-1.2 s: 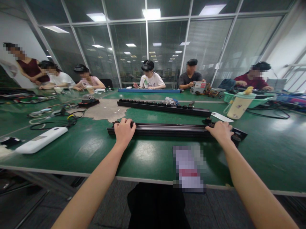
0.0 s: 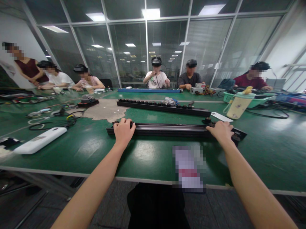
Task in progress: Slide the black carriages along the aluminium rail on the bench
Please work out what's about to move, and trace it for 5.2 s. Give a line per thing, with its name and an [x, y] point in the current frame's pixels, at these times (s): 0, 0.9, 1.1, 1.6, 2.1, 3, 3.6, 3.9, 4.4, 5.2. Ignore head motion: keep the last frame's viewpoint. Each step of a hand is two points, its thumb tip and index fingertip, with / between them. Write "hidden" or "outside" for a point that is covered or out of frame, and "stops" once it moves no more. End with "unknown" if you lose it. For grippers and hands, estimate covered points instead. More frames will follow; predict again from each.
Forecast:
right hand: [207, 126]/[217, 125] [208, 127]/[218, 125] [208, 127]/[218, 125] [209, 127]/[218, 125] [209, 127]/[218, 126] [211, 127]/[219, 125] [212, 127]/[220, 125] [212, 127]/[221, 125] [213, 127]/[221, 124] [215, 127]/[222, 125]

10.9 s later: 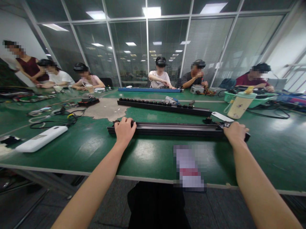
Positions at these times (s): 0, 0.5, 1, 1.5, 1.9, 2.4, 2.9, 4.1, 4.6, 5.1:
left hand: [134, 122]/[133, 122] [134, 122]/[133, 122] [134, 122]/[133, 122] [134, 123]/[133, 122] [133, 122]/[133, 122] [129, 122]/[130, 122] [128, 123]/[129, 124] [127, 124]/[129, 126] [124, 121]/[126, 122] [124, 123]/[123, 123]
right hand: [225, 127]/[232, 126] [231, 128]/[236, 125] [229, 127]/[232, 127] [215, 120]/[216, 119] [189, 124]/[187, 123] [159, 126]/[157, 126] [139, 129]/[136, 126] [132, 125]/[130, 126] [130, 126]/[132, 124] [129, 127]/[131, 125]

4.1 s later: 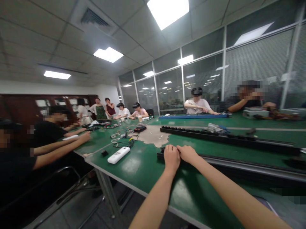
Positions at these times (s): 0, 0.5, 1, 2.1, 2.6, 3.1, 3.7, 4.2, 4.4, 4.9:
left hand: [177, 150]/[178, 152] [174, 146]/[175, 147] [173, 148]/[172, 148] stops
right hand: [181, 151]/[179, 151] [179, 152]/[180, 151] [179, 153]/[179, 151] [180, 155]/[182, 151] [181, 154]/[182, 151] [182, 155]/[183, 151] [185, 156]/[185, 154] stops

